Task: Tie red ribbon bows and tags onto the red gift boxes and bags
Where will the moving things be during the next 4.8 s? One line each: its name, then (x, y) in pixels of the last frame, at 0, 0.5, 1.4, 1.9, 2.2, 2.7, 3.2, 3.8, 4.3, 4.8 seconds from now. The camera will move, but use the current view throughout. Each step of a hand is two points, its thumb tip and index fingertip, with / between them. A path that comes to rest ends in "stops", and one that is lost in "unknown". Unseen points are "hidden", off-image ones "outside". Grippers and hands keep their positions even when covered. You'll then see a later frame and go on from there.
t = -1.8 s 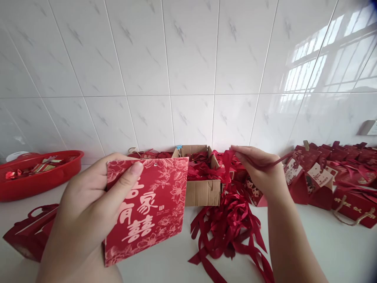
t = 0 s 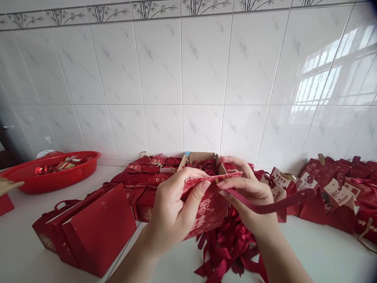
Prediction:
red floral gift bag with Chinese characters: (207, 206) (210, 205) (210, 200) (195, 237) (217, 264) (218, 251) (222, 257) (203, 224) (207, 204) (216, 209)
dark red handle strap: (265, 208) (266, 204) (266, 205) (284, 243) (255, 251) (249, 254) (240, 257) (264, 225) (282, 227) (272, 185)
left hand: (206, 183)/(213, 183) (209, 187)/(216, 185) (209, 195)/(216, 194) (194, 214)/(197, 226) (207, 245)/(211, 258) (211, 239)/(214, 252) (219, 247)/(218, 252) (203, 201)/(206, 208) (206, 185)/(214, 183) (212, 188)/(220, 187)
right hand: (220, 189)/(218, 189) (222, 191)/(227, 188) (224, 190)/(230, 186) (250, 206)/(238, 203) (244, 219)/(224, 224) (240, 219)/(218, 224) (229, 228)/(207, 228) (239, 189)/(228, 192) (218, 193)/(218, 191) (222, 185)/(231, 164)

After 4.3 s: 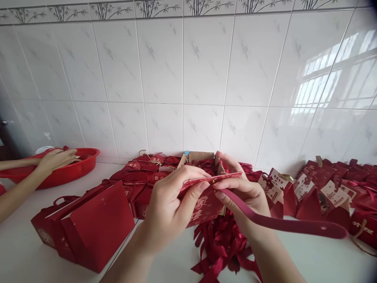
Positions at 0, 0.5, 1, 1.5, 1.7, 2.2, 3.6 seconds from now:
red floral gift bag with Chinese characters: (205, 201) (214, 206) (212, 217) (225, 205) (226, 206) (224, 208) (218, 192)
dark red handle strap: (277, 224) (269, 184) (196, 177) (194, 197) (194, 202) (192, 206) (196, 217)
left hand: (205, 183)/(213, 181) (211, 186)/(218, 185) (184, 175)/(198, 170) (197, 189)/(204, 190) (199, 192)/(206, 195) (196, 197)/(203, 201) (202, 198)/(210, 206)
right hand: (216, 191)/(217, 188) (221, 183)/(230, 163) (203, 196)/(214, 196) (208, 198)/(217, 201) (208, 200)/(217, 204) (209, 205)/(215, 209) (219, 199)/(224, 213)

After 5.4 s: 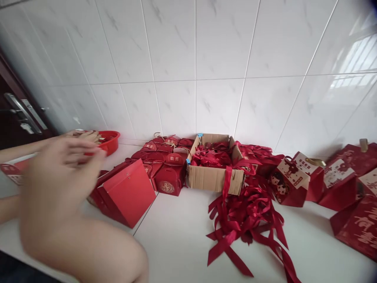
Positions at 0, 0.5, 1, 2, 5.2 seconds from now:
plain red gift bag with window: (130, 193) (142, 191) (208, 194) (243, 197) hidden

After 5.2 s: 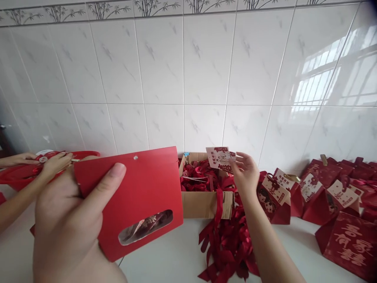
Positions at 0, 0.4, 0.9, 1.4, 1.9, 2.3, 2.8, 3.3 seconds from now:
plain red gift bag with window: hidden (186, 201) (205, 211) (204, 210) (201, 209) (201, 206) (204, 208) (205, 210)
white wedding couple tag: (221, 159) (241, 148) (240, 151) (234, 155) (221, 182) (205, 186) (207, 191) (206, 192)
right hand: (230, 160)/(236, 157) (248, 155)/(257, 151) (247, 157)/(244, 153) (242, 161)/(248, 146) (227, 187)/(230, 148) (222, 174)/(218, 161) (223, 175)/(220, 167) (222, 176)/(218, 166)

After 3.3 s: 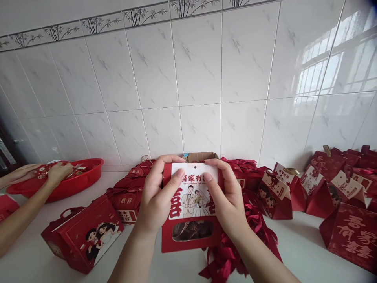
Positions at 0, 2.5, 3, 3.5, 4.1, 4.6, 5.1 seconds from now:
plain red gift bag with window: (191, 207) hidden hidden (126, 207) (172, 200) (208, 226) (215, 234)
white wedding couple tag: (193, 190) hidden hidden (126, 194) (175, 194) (213, 225) (217, 234)
dark red handle strap with flower end: hidden hidden (192, 153) (210, 162) (221, 171) (229, 200) (240, 210)

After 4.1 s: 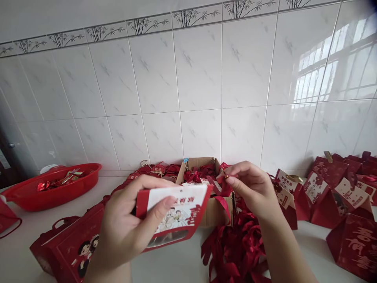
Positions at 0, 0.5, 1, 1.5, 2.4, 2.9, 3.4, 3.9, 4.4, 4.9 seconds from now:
plain red gift bag with window: (174, 214) (214, 244) (221, 254) (189, 209) (204, 216) (211, 204) (192, 243) (204, 229) (206, 225) (197, 216)
white wedding couple tag: (177, 207) (219, 244) (224, 254) (194, 204) (205, 215) (215, 198) (191, 243) (203, 231) (208, 222) (205, 215)
dark red handle strap with flower end: (225, 181) (237, 215) (250, 227) (219, 224) (215, 202) (202, 190) (144, 214) (176, 251) (175, 248) (175, 266)
left hand: (172, 196)/(171, 194) (205, 246)/(216, 248) (210, 250)/(217, 250) (185, 204)/(187, 198) (229, 238)/(204, 202) (199, 196)/(189, 181) (129, 200)/(131, 201) (184, 238)/(197, 221) (199, 230)/(209, 230) (202, 259)/(208, 253)
right hand: (227, 178)/(230, 177) (234, 218)/(237, 214) (253, 223)/(248, 228) (222, 218)/(215, 229) (216, 205)/(222, 204) (219, 183)/(227, 185) (199, 241)/(202, 241) (214, 256)/(213, 256) (211, 253)/(208, 254) (221, 240)/(217, 250)

